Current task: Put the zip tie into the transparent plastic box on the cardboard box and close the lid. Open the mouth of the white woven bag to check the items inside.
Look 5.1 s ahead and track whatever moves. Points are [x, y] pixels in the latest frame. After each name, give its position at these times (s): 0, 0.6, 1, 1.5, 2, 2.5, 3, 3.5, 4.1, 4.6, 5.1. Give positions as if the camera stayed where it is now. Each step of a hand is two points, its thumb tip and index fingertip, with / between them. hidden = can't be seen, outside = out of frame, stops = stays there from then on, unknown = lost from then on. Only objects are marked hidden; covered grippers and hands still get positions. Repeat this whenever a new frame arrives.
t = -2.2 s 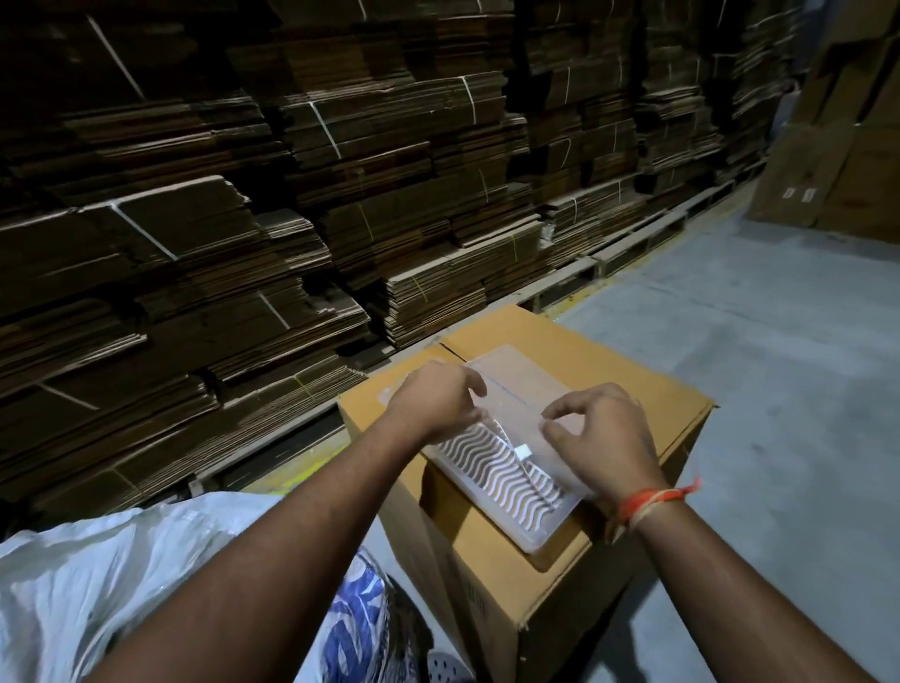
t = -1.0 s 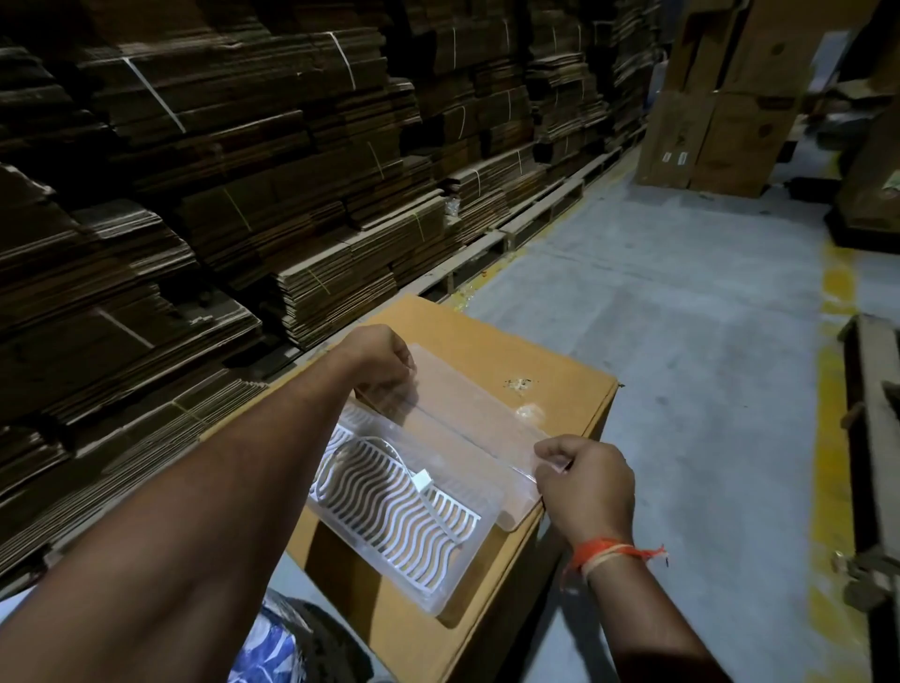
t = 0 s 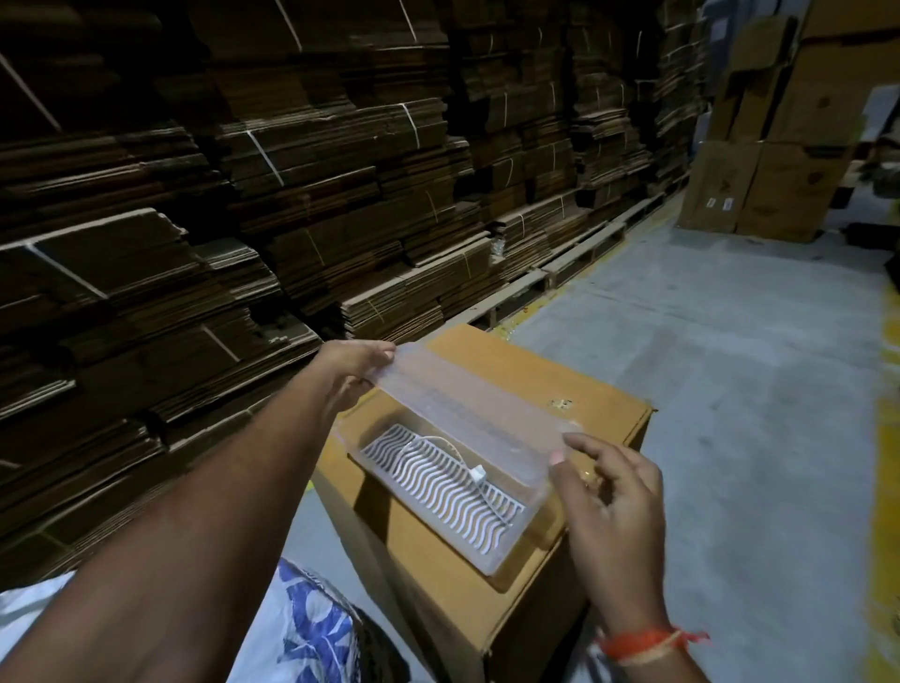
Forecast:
transparent plastic lid: [471, 408] [446, 459] [442, 465] [443, 467] [440, 469] [452, 467] [392, 427] stops
transparent plastic box with wavy white insert: [442, 482] [439, 482] [438, 482] [440, 480] [437, 484] [447, 478] [425, 451] stops
white woven bag: [274, 641] [274, 641] [274, 641] [274, 641] [274, 641] [274, 641] [274, 641] [274, 641] outside outside outside
left hand: [388, 360]/[396, 355] [376, 398]/[374, 387] [369, 409]/[365, 394] [379, 391]/[387, 384] [352, 400]/[360, 397] [342, 426]/[351, 414] [306, 446]/[311, 432] outside outside outside outside
right hand: [551, 457]/[558, 438] [508, 493]/[529, 472] [500, 503]/[519, 475] [526, 474]/[526, 463] [511, 477]/[531, 465] [487, 523]/[486, 513] [495, 552]/[513, 522] outside outside outside outside

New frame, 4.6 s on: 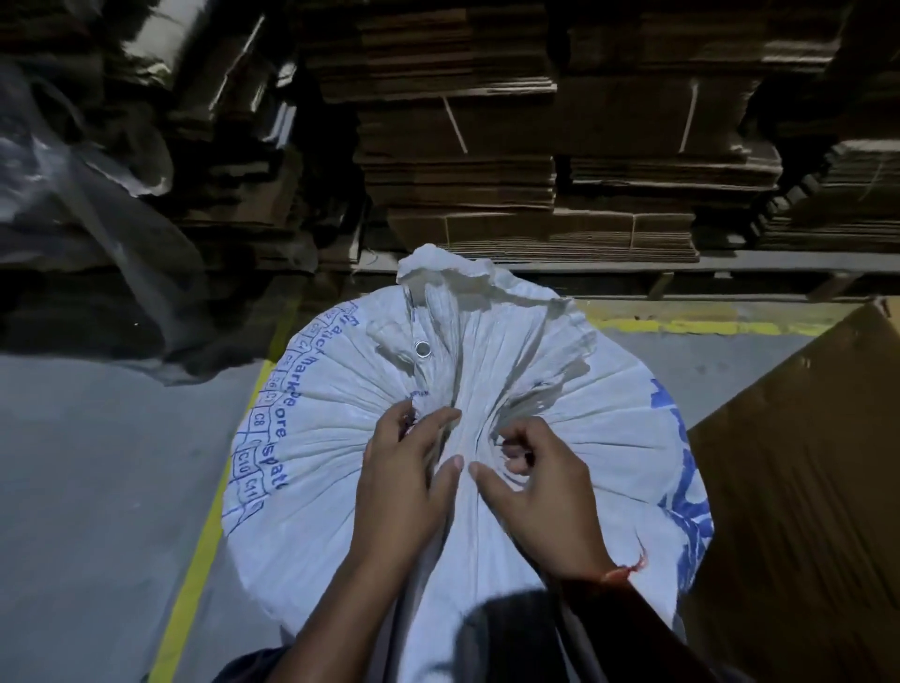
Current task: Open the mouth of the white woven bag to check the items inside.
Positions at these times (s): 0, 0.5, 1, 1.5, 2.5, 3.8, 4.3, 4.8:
white woven bag: [467, 458] [481, 493] [477, 487] [479, 477] [483, 595] [487, 541] [496, 526] [499, 564]
left hand: [455, 459]/[457, 413] [431, 474]/[417, 463] [456, 456]/[418, 432] [424, 440]/[448, 399] [365, 649]/[356, 680] [316, 257]/[309, 268] [430, 382]/[404, 415] [281, 614]/[295, 597]
right hand: [478, 469]/[499, 444] [556, 513]/[566, 467] [525, 501]/[549, 454] [514, 473]/[517, 435] outside unknown

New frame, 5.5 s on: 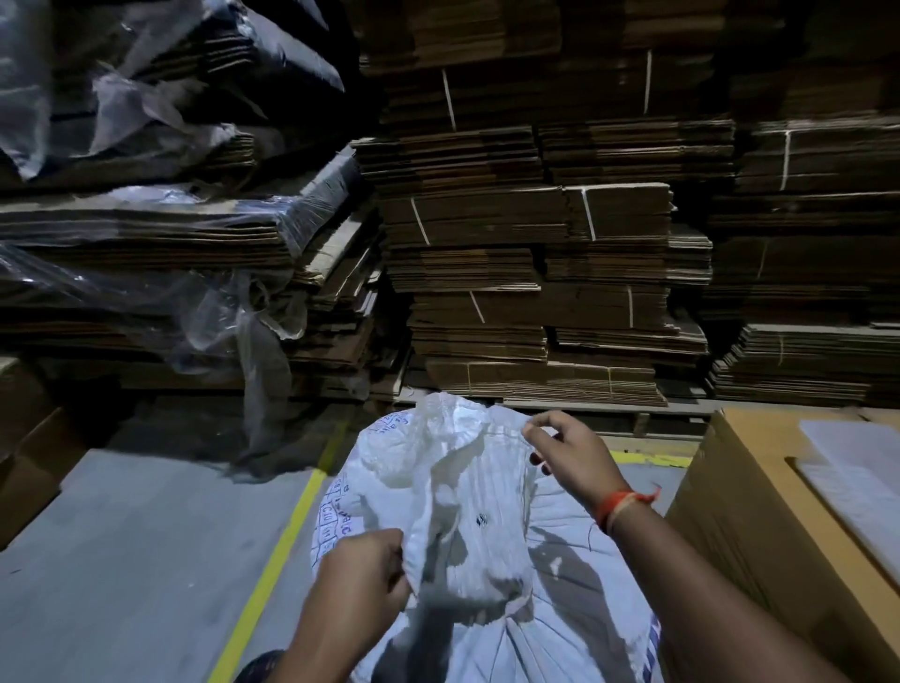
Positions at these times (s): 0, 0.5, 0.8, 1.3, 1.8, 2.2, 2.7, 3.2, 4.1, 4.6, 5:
white woven bag: [485, 542] [471, 544] [470, 549] [480, 565] [484, 583] [481, 588] [479, 585] [484, 579] [486, 523] [497, 525] [490, 530]
left hand: [397, 575]/[380, 586] [422, 608]/[419, 627] [401, 636]/[409, 626] [384, 619]/[398, 592] [340, 617]/[353, 595] [330, 619]/[341, 592] [317, 674]/[316, 654] [369, 518]/[363, 494] [381, 459]/[391, 458] [340, 475]/[354, 470] [360, 451]/[378, 452]
right hand: [527, 426]/[525, 430] [465, 432]/[468, 431] [489, 479]/[487, 473] [546, 530]/[541, 528] [592, 610]/[592, 615] [597, 645]/[601, 647] outside [582, 532]/[571, 514] [552, 455]/[561, 457] [657, 479]/[649, 478] [634, 478]/[627, 472]

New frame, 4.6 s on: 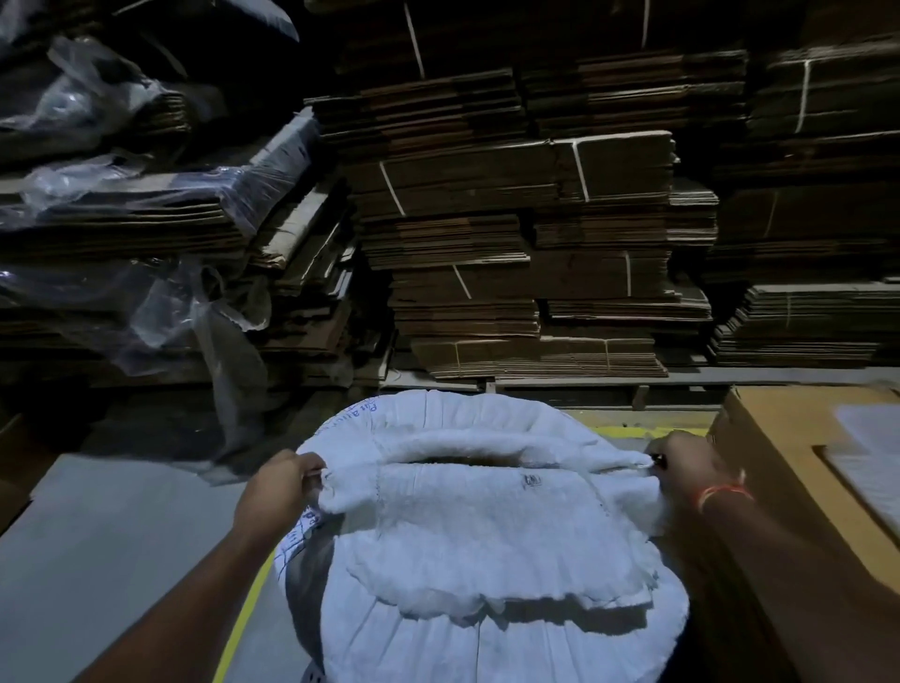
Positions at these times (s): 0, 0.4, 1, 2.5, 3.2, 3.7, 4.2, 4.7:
white woven bag: [485, 535] [478, 540] [491, 539] hidden [473, 532] [478, 538] [490, 546] [479, 570]
left hand: [305, 489]/[322, 481] [327, 460]/[348, 459] [442, 435]/[463, 394] unknown
right hand: [663, 473]/[654, 472] [637, 471]/[629, 465] [511, 492]/[564, 490] unknown

